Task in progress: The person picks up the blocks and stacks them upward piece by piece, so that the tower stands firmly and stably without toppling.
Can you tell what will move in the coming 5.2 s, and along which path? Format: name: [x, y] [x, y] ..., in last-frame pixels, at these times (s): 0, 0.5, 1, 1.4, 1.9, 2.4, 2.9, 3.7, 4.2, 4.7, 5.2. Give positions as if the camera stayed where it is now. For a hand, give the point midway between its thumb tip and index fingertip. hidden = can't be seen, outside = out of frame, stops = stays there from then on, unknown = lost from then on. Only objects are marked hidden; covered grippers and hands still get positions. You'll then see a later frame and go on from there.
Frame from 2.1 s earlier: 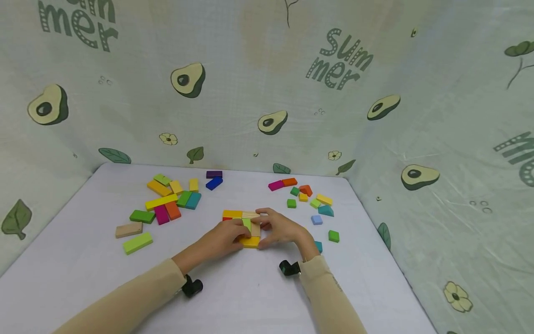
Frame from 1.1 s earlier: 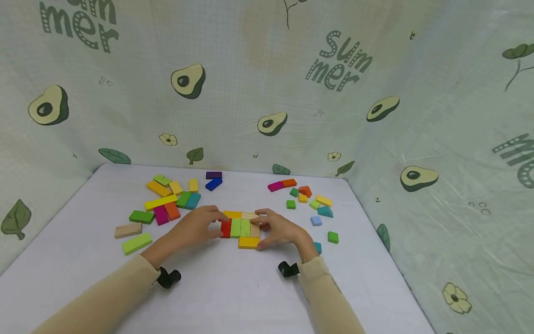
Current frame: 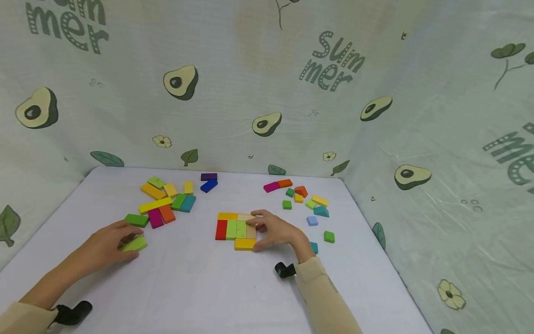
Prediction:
light green block: [133, 245] [133, 246] [169, 238] [202, 239] [218, 245] [224, 244] stops
left hand: [137, 250] [132, 252] [169, 244] [202, 244] [219, 251] [224, 250] [225, 250] [216, 238] [176, 214] [169, 219] [170, 224]

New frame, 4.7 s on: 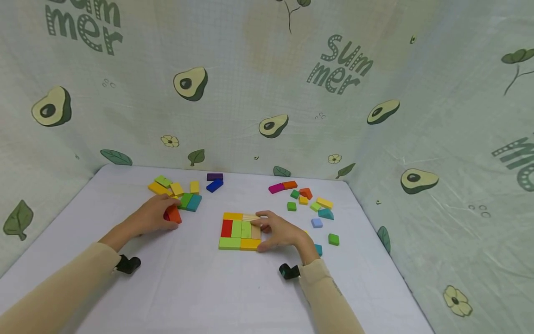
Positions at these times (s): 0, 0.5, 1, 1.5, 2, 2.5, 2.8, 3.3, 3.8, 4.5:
orange block: [174, 214] [175, 218] [201, 219] [227, 225] stops
left hand: [176, 217] [177, 223] [203, 223] [231, 227] stops

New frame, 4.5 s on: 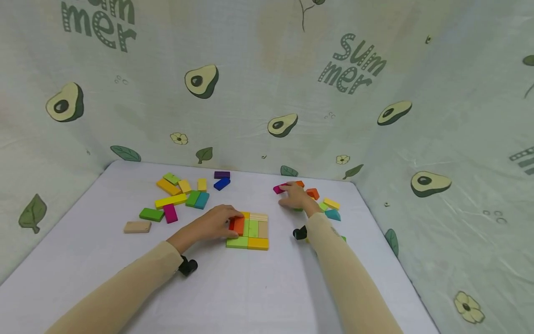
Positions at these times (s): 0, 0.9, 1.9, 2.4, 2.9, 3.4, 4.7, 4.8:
magenta block: [280, 189] [277, 200] [261, 224] stops
left hand: [241, 229] [242, 229] [242, 229] [242, 229] [242, 229] [242, 229] [167, 202] [164, 202]
right hand: [281, 196] [277, 203] [260, 228] stops

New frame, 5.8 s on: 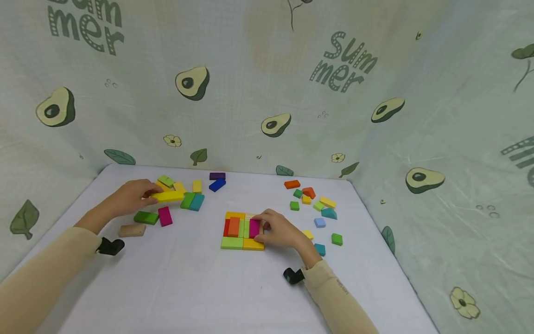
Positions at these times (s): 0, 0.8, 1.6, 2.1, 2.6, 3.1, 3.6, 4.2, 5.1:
long bright yellow block: [167, 196] [229, 217] [243, 220] stops
long golden yellow block: [163, 186] [163, 186] [163, 186] [163, 186] [163, 186] [163, 186] [163, 186] [166, 192] [158, 197]
left hand: [157, 200] [221, 219] [238, 222] [239, 223] [240, 223] [240, 223] [211, 199] [166, 195] [154, 198]

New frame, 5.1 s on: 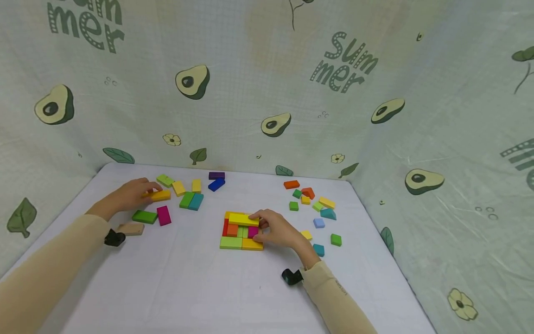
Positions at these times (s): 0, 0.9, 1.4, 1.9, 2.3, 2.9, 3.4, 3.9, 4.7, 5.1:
long golden yellow block: [157, 196] [214, 214] [234, 225] [241, 228] stops
left hand: [153, 197] [212, 218] [234, 228] [240, 232] [240, 227] stops

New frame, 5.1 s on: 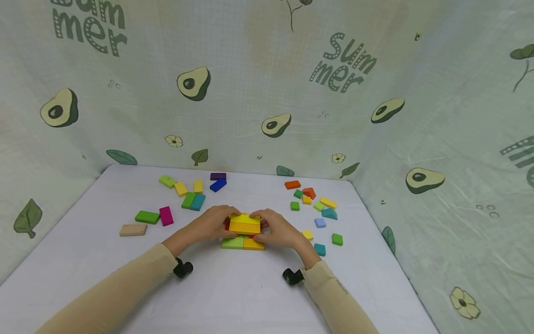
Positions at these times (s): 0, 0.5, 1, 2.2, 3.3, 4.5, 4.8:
green block: [189, 199] [189, 199] hidden [185, 203] [237, 220] stops
left hand: [238, 228] [238, 228] [208, 207] [188, 207] [242, 224] stops

